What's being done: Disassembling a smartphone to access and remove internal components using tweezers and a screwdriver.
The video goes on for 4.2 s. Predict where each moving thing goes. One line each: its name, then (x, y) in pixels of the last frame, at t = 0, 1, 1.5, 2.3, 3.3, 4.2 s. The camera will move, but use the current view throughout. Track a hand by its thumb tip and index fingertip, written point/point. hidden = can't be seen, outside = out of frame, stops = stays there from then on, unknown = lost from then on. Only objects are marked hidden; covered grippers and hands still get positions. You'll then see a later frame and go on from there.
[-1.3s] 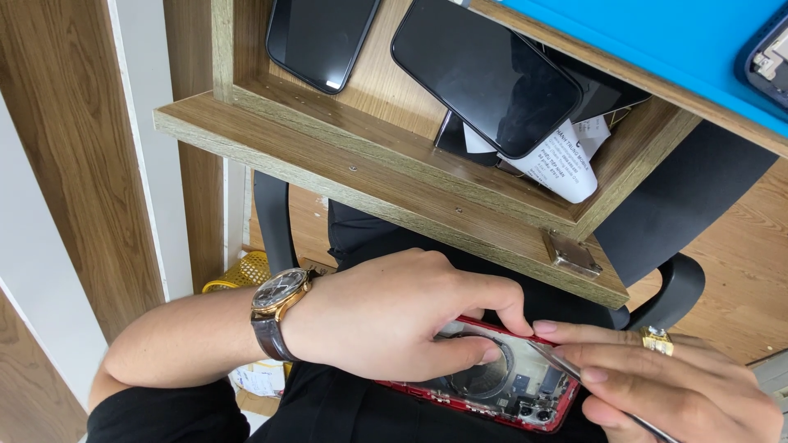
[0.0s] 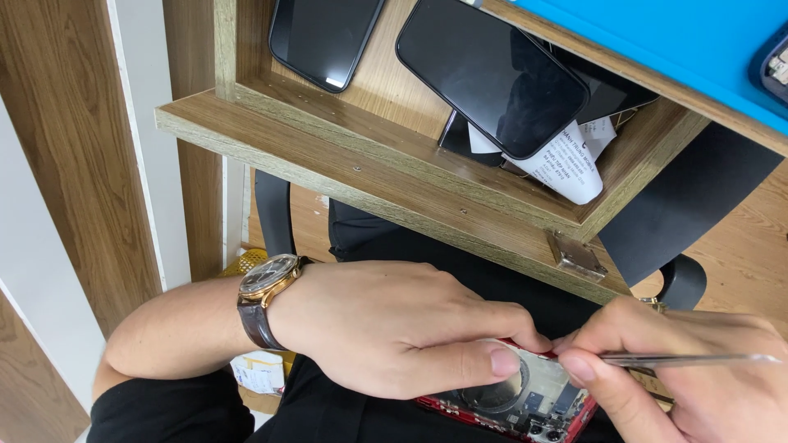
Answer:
red smartphone housing: (495, 389) (454, 383) (428, 379) (470, 380) (488, 407) (497, 415)
metal tweezers: (665, 361) (578, 401) (524, 385) (608, 403) (589, 408) (602, 419)
left hand: (508, 361)/(524, 371) (419, 342)/(520, 358) (370, 355)/(482, 375) (426, 344)/(526, 343) (466, 384)/(566, 377) (479, 392)/(570, 390)
right hand: (568, 344)/(567, 364) (613, 395)/(570, 352) (490, 380)/(482, 340) (662, 417)/(610, 390) (622, 436)/(580, 364) outside/(614, 412)

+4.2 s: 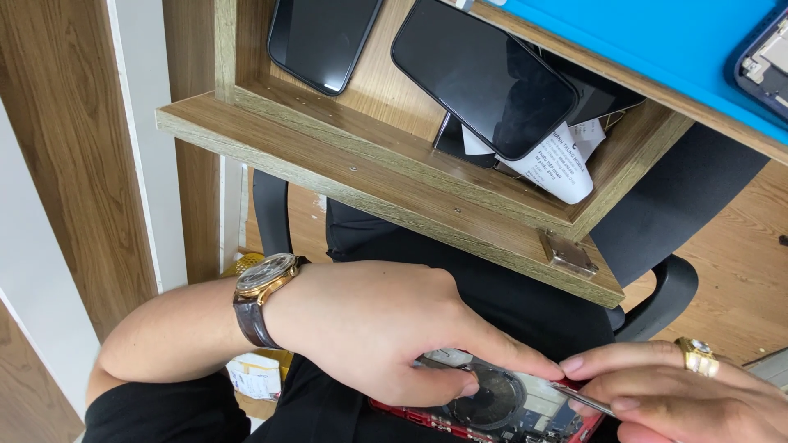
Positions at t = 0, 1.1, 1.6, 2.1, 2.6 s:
red smartphone housing: (490, 399) (489, 348) (625, 320) (593, 314) (581, 304)
metal tweezers: (593, 405) (520, 373) outside (736, 342) (709, 303)
left hand: (473, 377)/(560, 373) (434, 335)/(562, 300) (520, 290)/(632, 219) (568, 260)/(655, 224) (559, 252)/(629, 229)
right hand: outside/(604, 397) (526, 404)/(530, 353) outside (779, 379)/outside (724, 373)/(741, 328)

